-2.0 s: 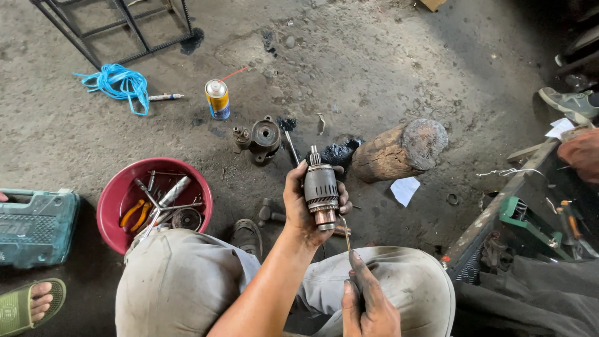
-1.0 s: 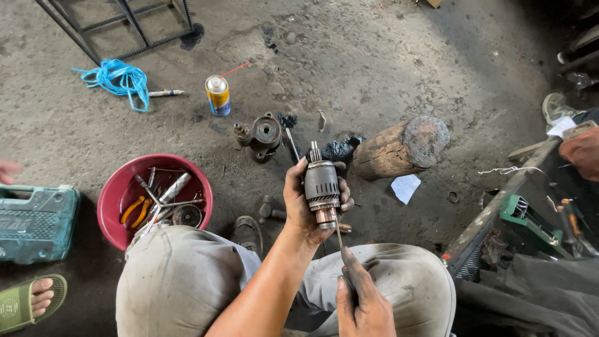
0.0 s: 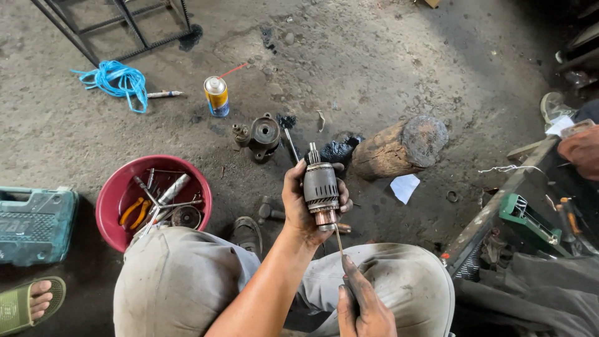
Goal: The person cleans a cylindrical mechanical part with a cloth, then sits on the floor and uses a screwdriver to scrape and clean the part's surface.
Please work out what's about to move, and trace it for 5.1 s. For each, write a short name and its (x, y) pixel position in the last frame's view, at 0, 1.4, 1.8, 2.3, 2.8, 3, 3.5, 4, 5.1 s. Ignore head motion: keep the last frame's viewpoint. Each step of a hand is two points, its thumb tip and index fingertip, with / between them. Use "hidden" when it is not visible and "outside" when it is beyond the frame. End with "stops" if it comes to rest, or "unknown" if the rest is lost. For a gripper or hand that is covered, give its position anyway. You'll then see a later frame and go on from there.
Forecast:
bent-tip screwdriver: (345, 274) (359, 210) (357, 216) (358, 277) (356, 276) (356, 274) stops
left hand: (301, 163)/(339, 165) (306, 170)/(345, 173) (308, 169)/(347, 173) (308, 167)/(341, 172) (308, 168)/(341, 172) (310, 168)/(341, 173) (306, 167)/(339, 171) (306, 167)/(338, 170) (311, 170)/(342, 174)
right hand: (343, 297)/(348, 266) (339, 228)/(349, 208) (346, 234)/(359, 207) (356, 295)/(359, 263) (351, 292)/(355, 259) (350, 287)/(355, 255) (349, 289)/(352, 256) (350, 293)/(354, 257) (350, 289)/(353, 251)

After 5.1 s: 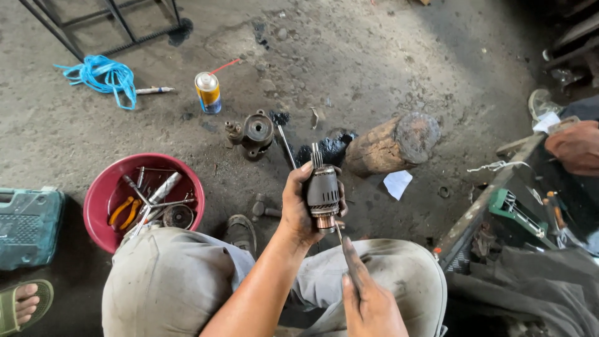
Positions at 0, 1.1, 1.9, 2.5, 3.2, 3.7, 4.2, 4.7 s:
left hand: (305, 167)/(335, 171) (304, 166)/(332, 171) (300, 162)/(327, 167) (306, 167)/(329, 172) (307, 166)/(331, 173) (301, 161)/(323, 166) (303, 161)/(323, 167) (308, 164)/(324, 173)

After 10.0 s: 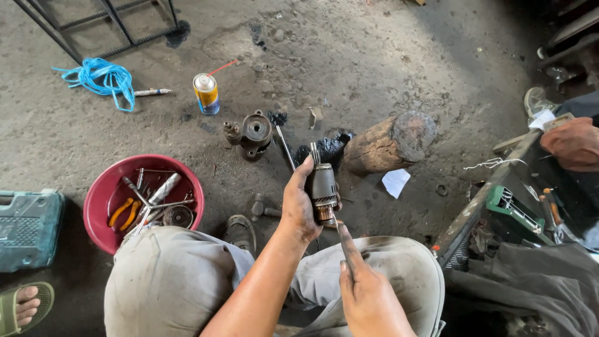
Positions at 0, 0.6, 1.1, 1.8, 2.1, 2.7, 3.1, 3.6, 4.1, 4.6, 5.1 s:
cylindrical motor armature: (323, 185) (327, 186) (346, 207) (345, 193) (342, 190) (344, 196) (337, 190) stops
bent-tip screwdriver: (346, 256) (356, 273) (385, 255) (376, 277) (368, 276) (361, 265) stops
left hand: (307, 162)/(324, 160) (308, 157)/(331, 165) (326, 169)/(364, 187) (325, 166)/(358, 172) (321, 161)/(356, 180) (326, 168)/(350, 174) (319, 168)/(340, 168) (314, 165)/(336, 168) (314, 160)/(339, 166) (315, 161)/(337, 166) (317, 162)/(340, 157)
right hand: (343, 274)/(344, 231) (351, 289)/(357, 257) (368, 263)/(375, 248) (374, 277)/(376, 248) (360, 282)/(364, 251) (358, 275)/(360, 237) (352, 274)/(356, 233) (350, 276)/(351, 237) (353, 283)/(360, 245) (352, 277)/(357, 235) (351, 275)/(357, 235)

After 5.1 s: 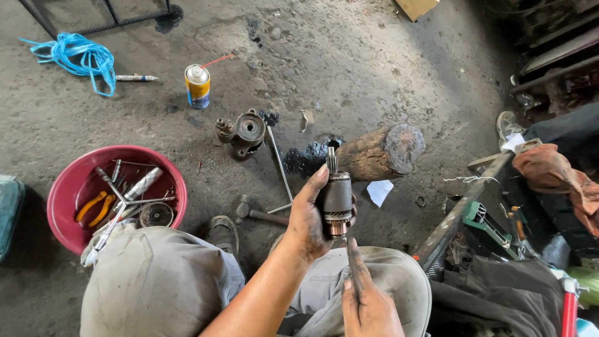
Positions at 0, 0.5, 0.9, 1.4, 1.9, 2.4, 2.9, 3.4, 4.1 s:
bent-tip screwdriver: (353, 274) (352, 267) (350, 264) (348, 263) (349, 266) (348, 269) (345, 269) (368, 284) (356, 281)
left hand: (322, 170)/(343, 166) (322, 174)/(338, 178) (319, 173)/(335, 172) (318, 174)/(333, 178) (318, 174)/(334, 182) (317, 173)/(332, 175) (314, 171)/(331, 175) (324, 173)/(355, 185) (325, 170)/(348, 186)
right hand: (346, 286)/(354, 245) (347, 280)/(351, 235) (345, 279)/(350, 234) (345, 278)/(347, 232) (344, 278)/(347, 232) (343, 279)/(346, 235) (342, 284)/(346, 238) (359, 285)/(373, 247) (350, 287)/(356, 252)

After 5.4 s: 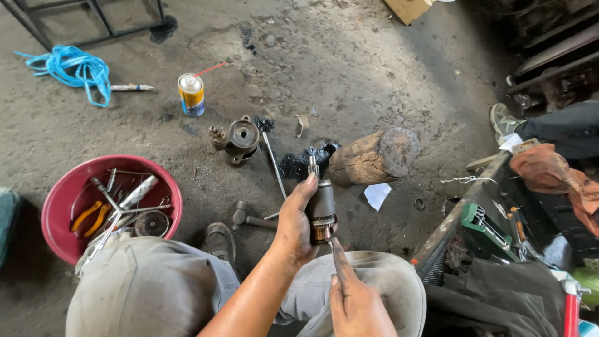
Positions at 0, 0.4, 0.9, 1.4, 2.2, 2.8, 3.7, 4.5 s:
cylindrical motor armature: (321, 202) (325, 206) (331, 214) (331, 215) (329, 209) (327, 207) (320, 202) (321, 202)
bent-tip screwdriver: (338, 272) (338, 272) (343, 274) (367, 285) (346, 287) (345, 283) (339, 275) (337, 267)
left hand: (309, 178)/(321, 188) (327, 190)/(333, 187) (347, 207)/(344, 205) (313, 179)/(347, 199) (307, 176)/(339, 190) (307, 177)/(331, 188) (299, 176)/(322, 187) (300, 178)/(324, 189)
right hand: (335, 287)/(335, 241) (332, 287)/(329, 250) (337, 286)/(331, 255) (360, 289)/(359, 254) (340, 296)/(346, 260) (341, 293)/(343, 257) (332, 283)/(335, 241) (330, 280)/(337, 236)

